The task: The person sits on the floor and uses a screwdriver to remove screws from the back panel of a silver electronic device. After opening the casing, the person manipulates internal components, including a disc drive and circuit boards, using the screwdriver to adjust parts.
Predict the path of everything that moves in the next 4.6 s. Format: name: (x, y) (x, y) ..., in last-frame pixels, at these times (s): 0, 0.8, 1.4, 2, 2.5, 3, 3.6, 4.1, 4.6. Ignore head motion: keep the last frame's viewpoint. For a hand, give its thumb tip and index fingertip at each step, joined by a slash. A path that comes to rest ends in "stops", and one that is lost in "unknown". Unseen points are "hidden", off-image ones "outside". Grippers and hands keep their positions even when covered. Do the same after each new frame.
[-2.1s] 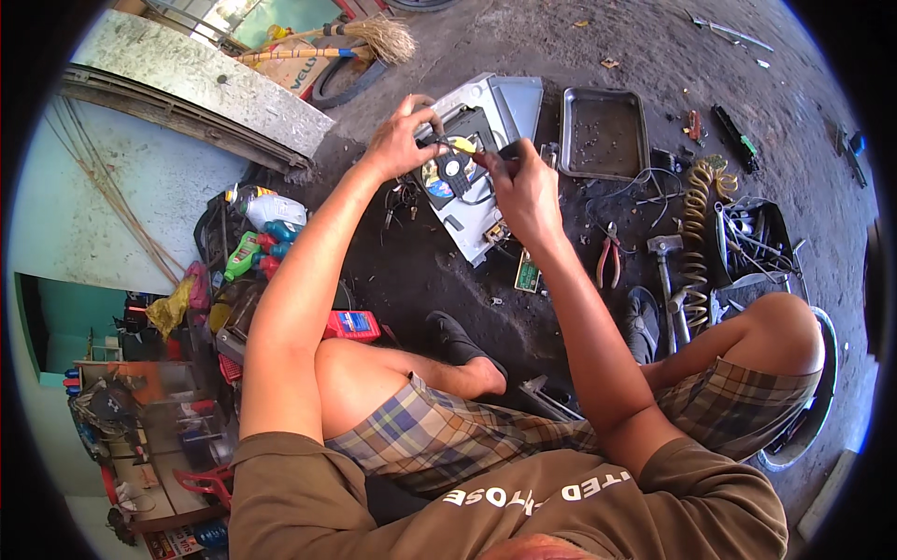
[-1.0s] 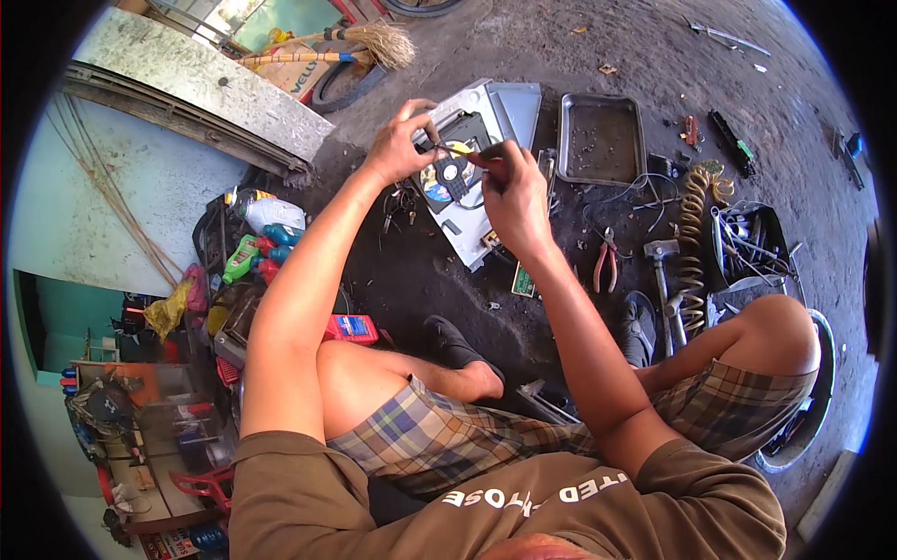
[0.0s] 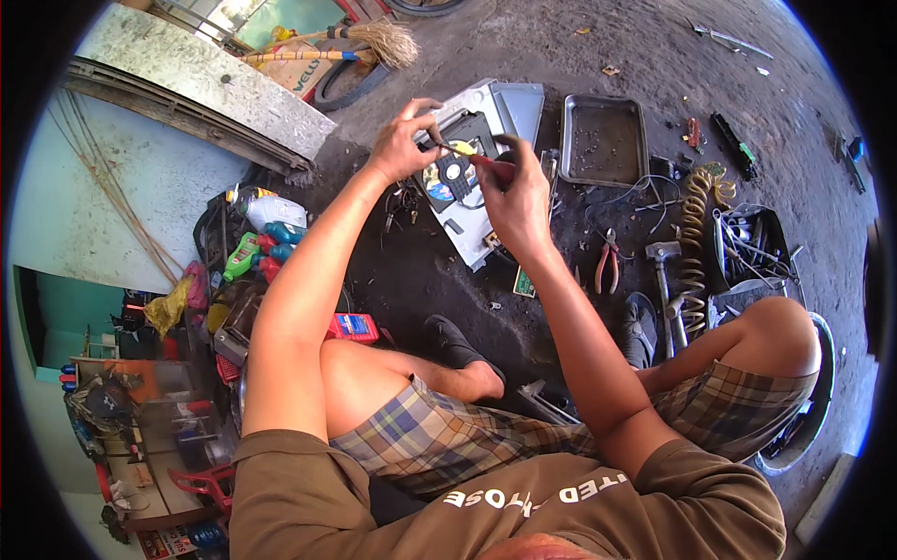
red-handled screwdriver: (479, 161) (478, 160) (478, 162) (495, 153) (517, 162) (547, 210) (507, 214) (506, 212) (583, 228)
left hand: (440, 151)/(432, 140) (442, 151)/(431, 140) (440, 149)/(432, 138) (444, 146)/(437, 133) (443, 143)/(436, 126) (447, 143)/(439, 129) (460, 147)/(446, 139) (463, 170)/(456, 148) (454, 156)/(435, 99)
right hand: (486, 160)/(500, 152) (489, 161)/(500, 156) (486, 166)/(497, 157) (526, 149)/(531, 149) (545, 147)/(552, 148) (557, 162)/(560, 173) (495, 163)/(478, 163) (498, 163)/(482, 167) (597, 198)/(587, 203)

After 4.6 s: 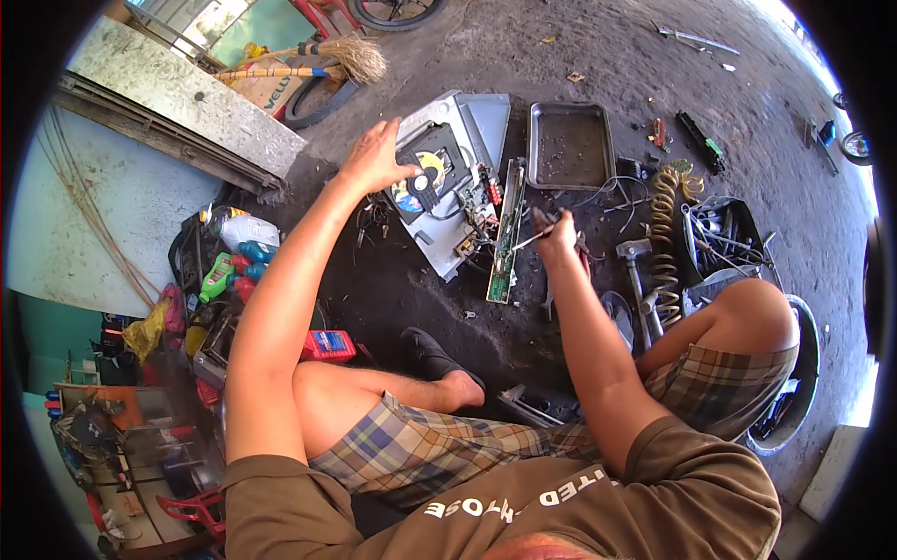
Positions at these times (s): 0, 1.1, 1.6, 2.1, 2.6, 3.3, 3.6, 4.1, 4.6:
red-handled screwdriver: (542, 234) (456, 218) (456, 218) (460, 219) (446, 222) (446, 218) (443, 214) (446, 222) (441, 227)
left hand: (409, 172)/(388, 117) (391, 179)/(375, 120) stops
right hand: (554, 204)/(544, 210) (467, 211)/(476, 223) (468, 211)/(476, 222) (473, 213)/(482, 223) (441, 221)/(455, 233) (445, 222)/(458, 220) (448, 217)/(455, 213) (451, 229)/(454, 221) (439, 230)/(450, 231)

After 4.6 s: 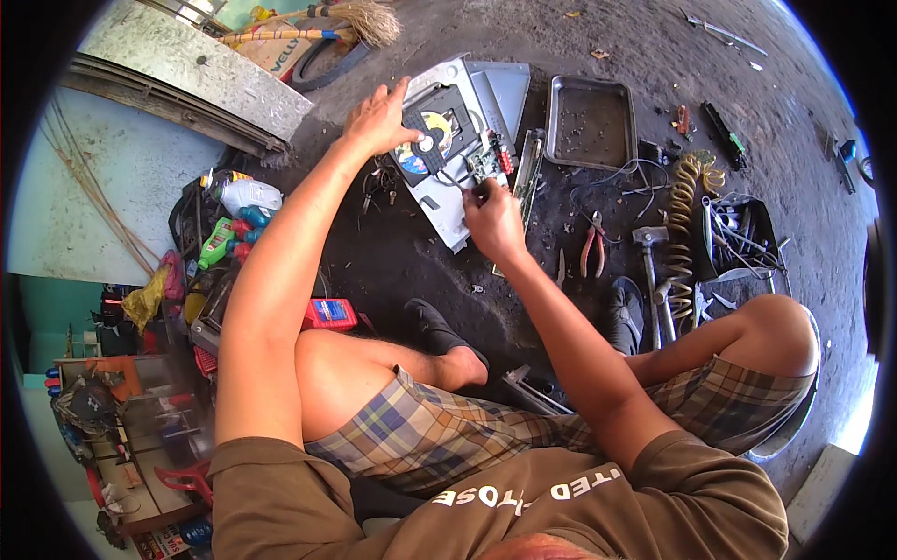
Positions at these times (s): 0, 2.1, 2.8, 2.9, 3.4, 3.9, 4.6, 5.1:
red-handled screwdriver: (472, 193) (625, 246) stops
small knife: (562, 269) (538, 206) (467, 191) (467, 191) (467, 190) (466, 189) stops
right hand: (467, 196)/(478, 197) (531, 202)/(538, 205) (469, 197)/(472, 209) (469, 197)/(472, 209) (469, 195)/(471, 208) (464, 194)/(470, 204) (474, 185)/(477, 180) (471, 186)/(484, 172)

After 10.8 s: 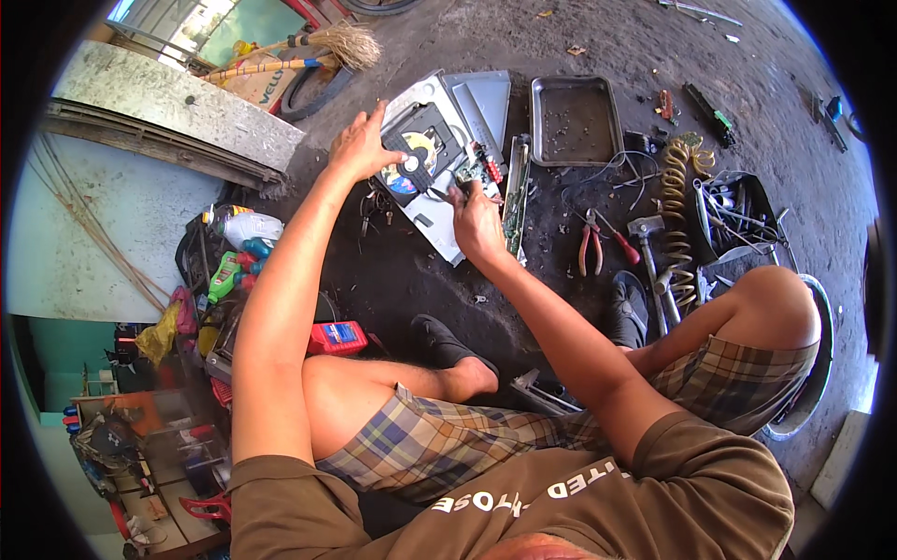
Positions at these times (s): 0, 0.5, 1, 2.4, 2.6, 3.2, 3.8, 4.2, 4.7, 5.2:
small knife: (448, 197) (447, 191) (448, 197) (462, 187) (467, 186) (469, 187) (473, 186) stops
opened silver DVD player with disc drive: (432, 167) (432, 167) (432, 167) (450, 167) stops
left hand: (402, 159)/(381, 99) (402, 158)/(381, 98) (403, 158)/(382, 97) (422, 162)/(403, 99) (428, 162)/(410, 99) (428, 164)/(411, 100) (428, 174)/(416, 99) (430, 177)/(419, 97) (431, 122)/(415, 101) unknown

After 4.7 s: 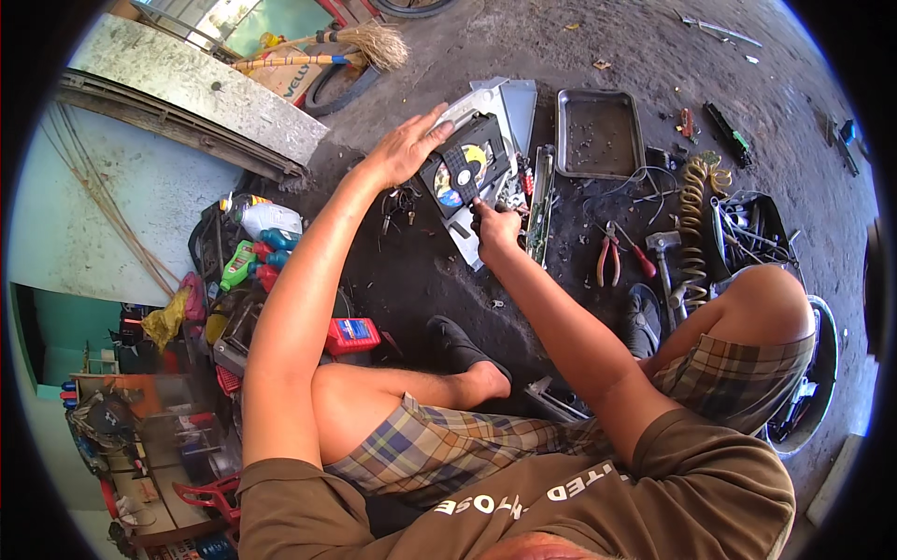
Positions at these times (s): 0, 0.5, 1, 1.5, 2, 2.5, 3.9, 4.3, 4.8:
red-handled screwdriver: (639, 252) (639, 252) (639, 252) (639, 252) (639, 252) (639, 252) (636, 248) (610, 223) (449, 179)
small knife: (496, 195) (496, 193) (496, 194) (494, 195) (495, 196) (496, 196) (575, 265) stops
right hand: (475, 199)/(481, 205) (471, 198)/(480, 202) (471, 199)/(474, 204) (472, 199)/(476, 205) (473, 198)/(478, 204) (474, 198)/(478, 204) (637, 252)/(641, 251) (598, 224)/(609, 231) (459, 190)/(459, 174)

